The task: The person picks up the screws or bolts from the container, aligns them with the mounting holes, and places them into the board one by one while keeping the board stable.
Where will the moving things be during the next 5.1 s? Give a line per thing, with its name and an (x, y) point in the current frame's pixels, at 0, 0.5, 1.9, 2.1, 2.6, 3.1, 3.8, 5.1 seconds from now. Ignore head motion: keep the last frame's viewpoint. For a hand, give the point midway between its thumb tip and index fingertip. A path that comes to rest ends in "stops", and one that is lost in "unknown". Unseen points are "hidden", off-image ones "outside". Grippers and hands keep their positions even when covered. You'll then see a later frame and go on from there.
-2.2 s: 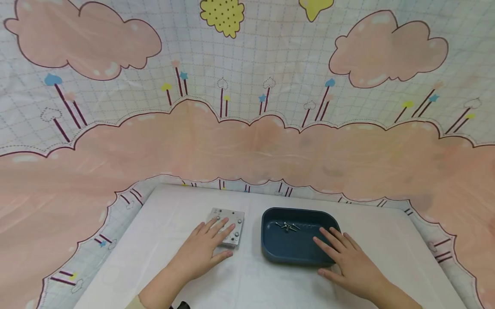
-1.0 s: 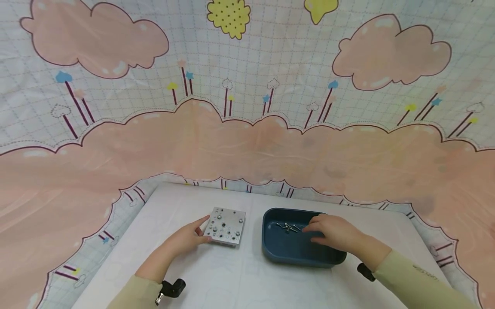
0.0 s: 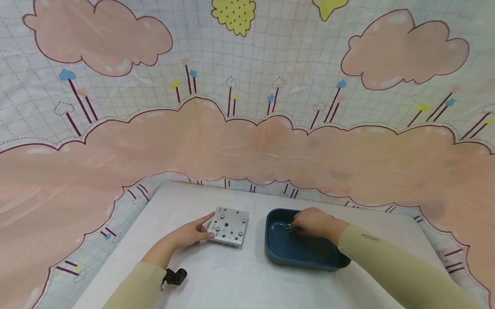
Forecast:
large silver bolt: hidden hidden (290, 227) (290, 226) (277, 214) (249, 216) (228, 220) (226, 224)
right hand: (290, 232) (286, 232) (286, 228) (286, 227) (272, 215) (243, 215) (224, 221) (221, 223)

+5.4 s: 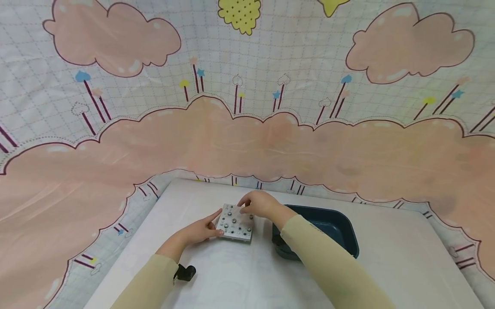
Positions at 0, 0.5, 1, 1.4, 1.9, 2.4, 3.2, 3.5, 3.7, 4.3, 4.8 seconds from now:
brass-colored screw: hidden hidden hidden hidden hidden hidden (297, 223) (294, 220) (289, 217) (260, 208) (247, 207)
right hand: (234, 210) (266, 210) (295, 222) (300, 228) (298, 231) (295, 232) (294, 227) (289, 222) (284, 217) (255, 208) (242, 204)

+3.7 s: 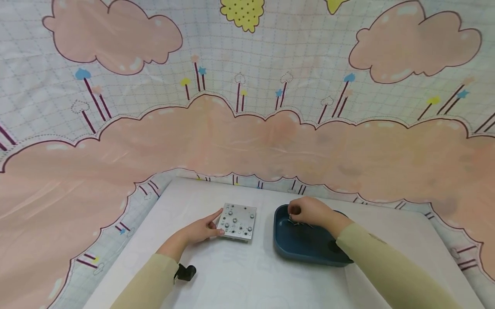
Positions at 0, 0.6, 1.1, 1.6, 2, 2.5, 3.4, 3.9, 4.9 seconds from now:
brass-colored screw: (290, 216) (261, 207) (248, 206) stops
right hand: (285, 217) (256, 207) (243, 204) (242, 205) (241, 205) (241, 208) (254, 200) (287, 212) (303, 225)

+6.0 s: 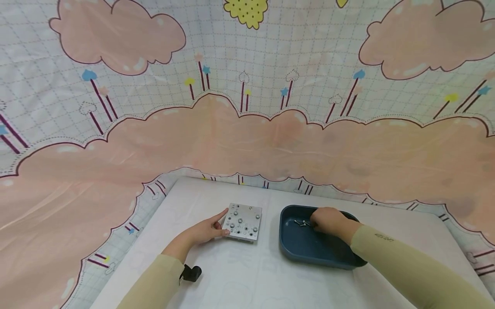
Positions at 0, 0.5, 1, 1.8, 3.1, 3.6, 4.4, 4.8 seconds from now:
small silver screw: hidden hidden (313, 223) (290, 213) (240, 205) stops
right hand: (308, 229) (310, 230) (308, 225) (285, 212) (234, 203) (233, 204) (232, 206) (237, 202)

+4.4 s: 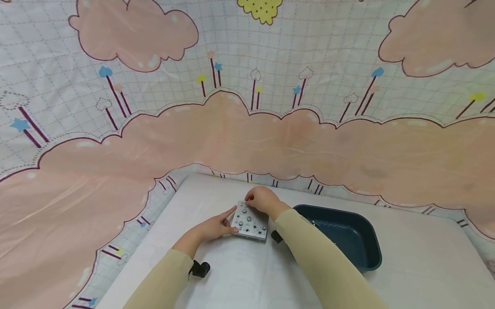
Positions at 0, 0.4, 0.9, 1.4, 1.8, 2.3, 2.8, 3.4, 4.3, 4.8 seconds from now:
small silver screw: hidden hidden hidden hidden hidden hidden hidden (317, 228) (301, 217) (273, 209)
right hand: (241, 203) (246, 199) (285, 205) (313, 221) (311, 225) (310, 225) (313, 230) (314, 233) (296, 217) (267, 208)

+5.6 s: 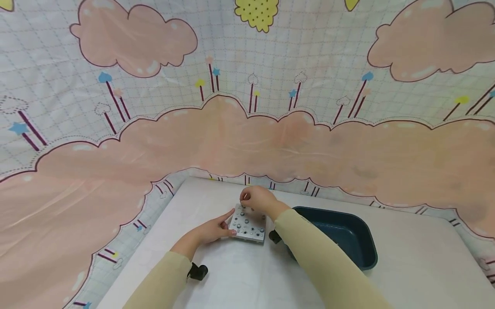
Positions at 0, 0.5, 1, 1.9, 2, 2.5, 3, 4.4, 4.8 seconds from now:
right hand: (236, 203) (233, 205) (234, 208) (244, 197) (249, 199) (285, 208) (305, 223) (306, 230) (305, 230)

